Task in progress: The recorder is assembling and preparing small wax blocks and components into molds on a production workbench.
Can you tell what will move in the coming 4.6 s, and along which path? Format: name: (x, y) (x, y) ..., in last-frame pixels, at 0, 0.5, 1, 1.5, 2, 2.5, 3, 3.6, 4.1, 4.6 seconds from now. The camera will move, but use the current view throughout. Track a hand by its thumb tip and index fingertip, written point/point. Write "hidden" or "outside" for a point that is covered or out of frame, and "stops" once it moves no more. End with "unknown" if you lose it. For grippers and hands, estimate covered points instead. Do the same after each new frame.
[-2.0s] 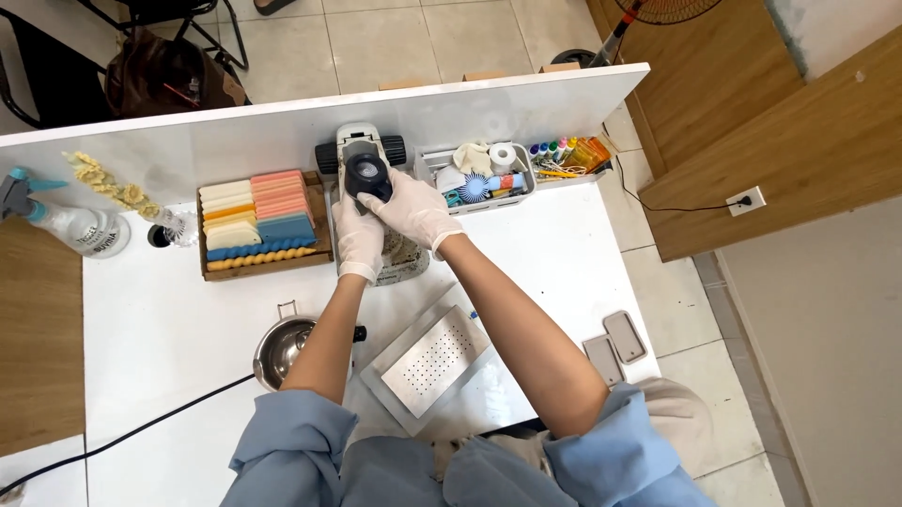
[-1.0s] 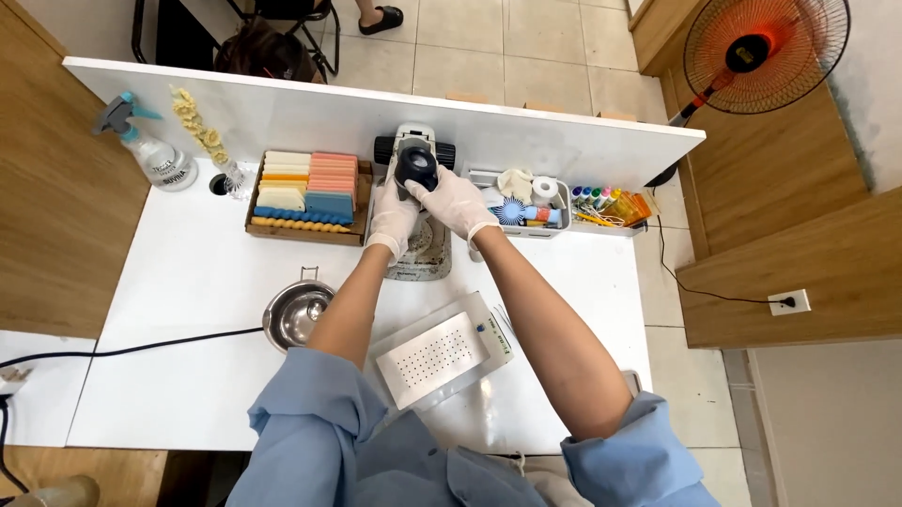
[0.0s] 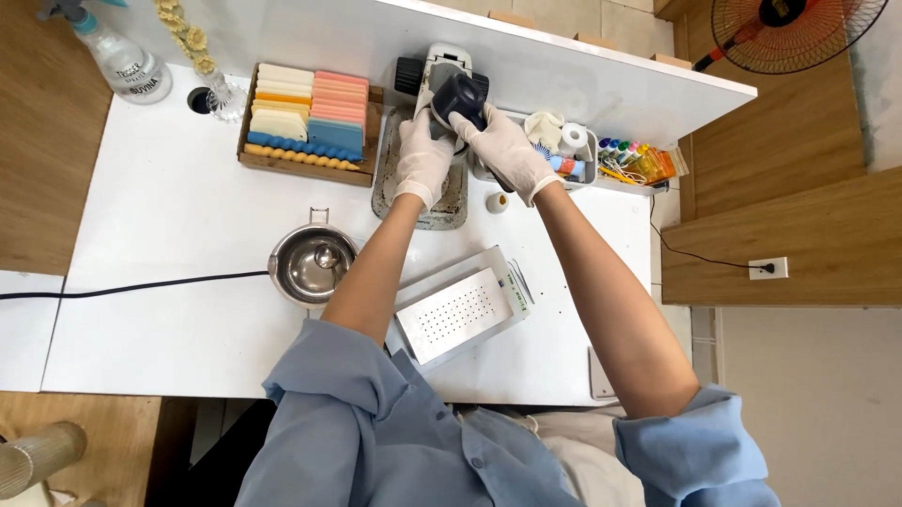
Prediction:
black handheld magnifier: (459, 101) (482, 101) (480, 73) (542, 45) (476, 79) (465, 78) (458, 89) (453, 94) (454, 94) (464, 93)
left hand: (452, 131)/(432, 97) (452, 134)/(443, 116) (449, 137)/(439, 119) (448, 134)/(438, 111) (450, 134)/(439, 108) (451, 132)/(423, 91) (438, 154)/(403, 92) (436, 149)/(401, 92) stops
right hand: (451, 119)/(464, 116) (474, 125)/(487, 109) (472, 98)/(494, 84) (523, 68)/(540, 42) (469, 104)/(484, 78) (454, 96)/(477, 97) (444, 108)/(479, 113) (439, 111)/(477, 114) (440, 111)/(472, 105) (447, 108)/(477, 111)

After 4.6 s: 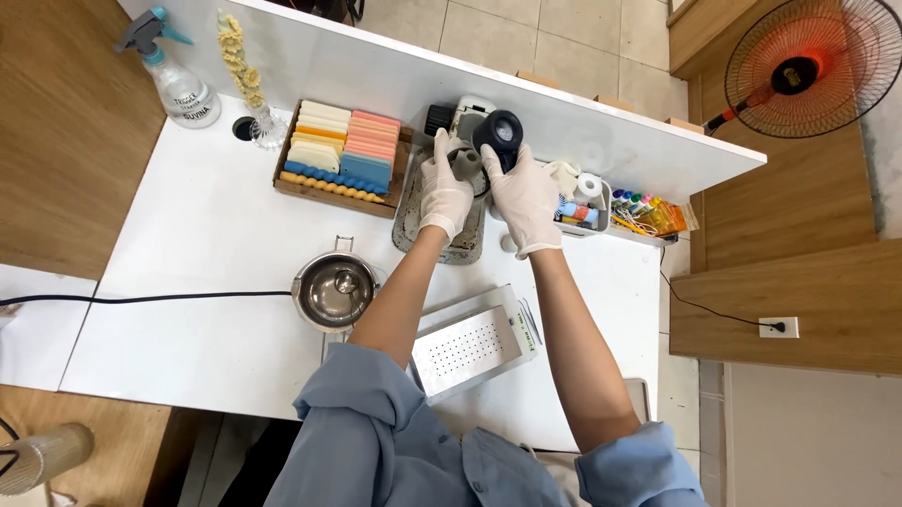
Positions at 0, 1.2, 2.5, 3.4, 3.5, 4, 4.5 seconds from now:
black handheld magnifier: (499, 139) (593, 355) (672, 390) (598, 365) (598, 355) stops
white box device with perforated metal top: (467, 348) (467, 348) (484, 353) (488, 343) (488, 342) (486, 348) (486, 339)
left hand: (463, 182)/(438, 127) (499, 355)/(457, 315) (511, 342)/(493, 314) (515, 335)/(499, 309) (514, 334)/(498, 309) (512, 336)/(496, 312) (521, 331)/(502, 307)
right hand: (482, 152)/(510, 156) (619, 344)/(566, 333) (647, 390)/(641, 365) (578, 371)/(584, 365) (578, 364)/(592, 358) (611, 357)/(620, 354) (632, 401)/(634, 400)

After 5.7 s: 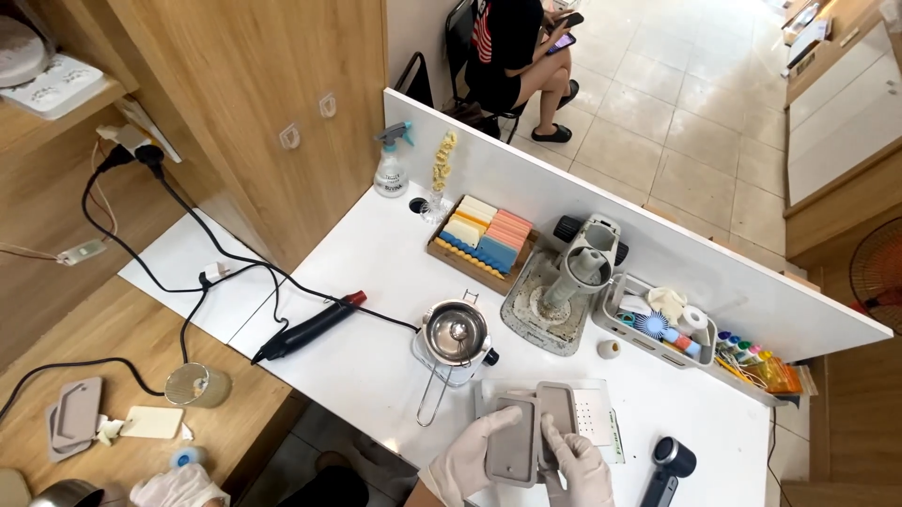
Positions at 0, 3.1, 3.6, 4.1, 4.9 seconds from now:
white box device with perforated metal top: (564, 427) (564, 427) (591, 406) (580, 403) (576, 403)
left hand: (512, 413)/(534, 418) outside/(765, 504) (588, 464)/(582, 380) (603, 442)/(590, 370) (599, 438)/(587, 370)
right hand: (546, 473)/(538, 424) (572, 487)/(568, 459) (656, 419)/(659, 405) (625, 448)/(647, 440) (621, 446)/(625, 445)

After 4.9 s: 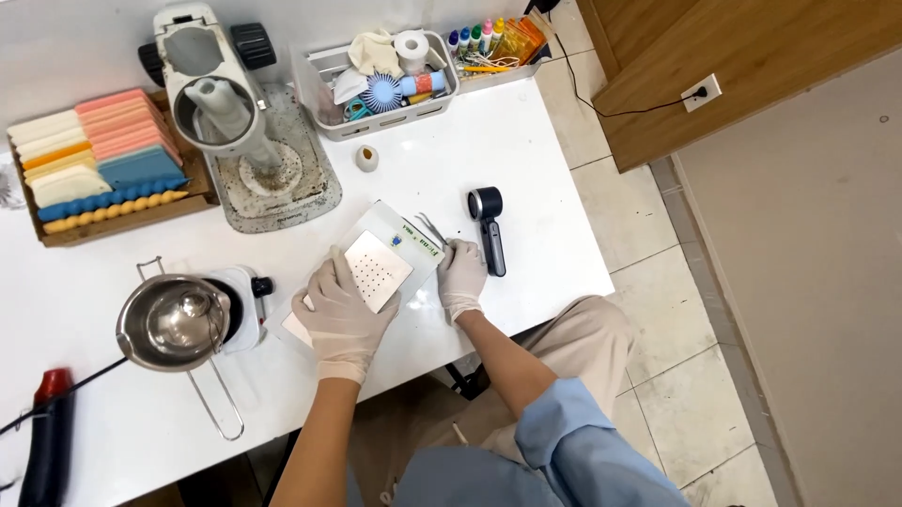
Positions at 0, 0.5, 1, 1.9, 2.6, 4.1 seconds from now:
white box device with perforated metal top: (361, 279) (356, 289) (354, 291) (380, 291) (366, 292) (314, 282)
metal tweezers: (434, 231) (471, 234) (390, 171) (418, 197) (403, 199) (267, 179)
left hand: (399, 295)/(334, 249) (401, 298)/(333, 248) (406, 294)/(338, 243) (424, 307)/(381, 236) (404, 321)/(372, 245) (389, 294)/(384, 263)
right hand: (447, 247)/(449, 242) (446, 250)/(452, 254) (393, 191)/(388, 197) (413, 210)/(412, 219) (419, 217)/(407, 225) (293, 187)/(291, 176)

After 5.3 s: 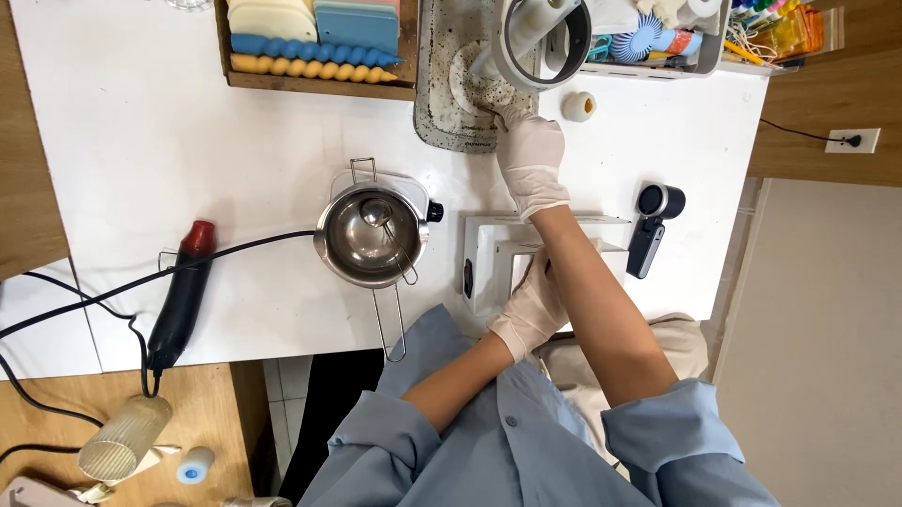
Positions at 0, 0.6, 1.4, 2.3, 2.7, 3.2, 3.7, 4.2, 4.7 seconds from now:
white box device with perforated metal top: (536, 265) (534, 265) (535, 267) (535, 269) (535, 267) (535, 269) (540, 270) (554, 270) (551, 265)
metal tweezers: (499, 120) (498, 120) (496, 114) (500, 117) (498, 115) (498, 115) (517, 112) (603, 116) (599, 112)
left hand: (566, 286)/(577, 258) (566, 283)/(572, 257) (567, 287)/(577, 257) (567, 289)/(579, 260) (569, 288)/(576, 262) (568, 286)/(575, 262) (575, 292)/(575, 263) (582, 297)/(596, 234) (584, 298)/(594, 234)
right hand: (500, 120)/(501, 117) (501, 121)/(499, 117) (498, 119)/(503, 120) (501, 116)/(503, 115) (497, 114)/(506, 120) (502, 115)/(505, 115) (522, 112)/(522, 110) (611, 120)/(611, 119) (604, 117)/(604, 114)

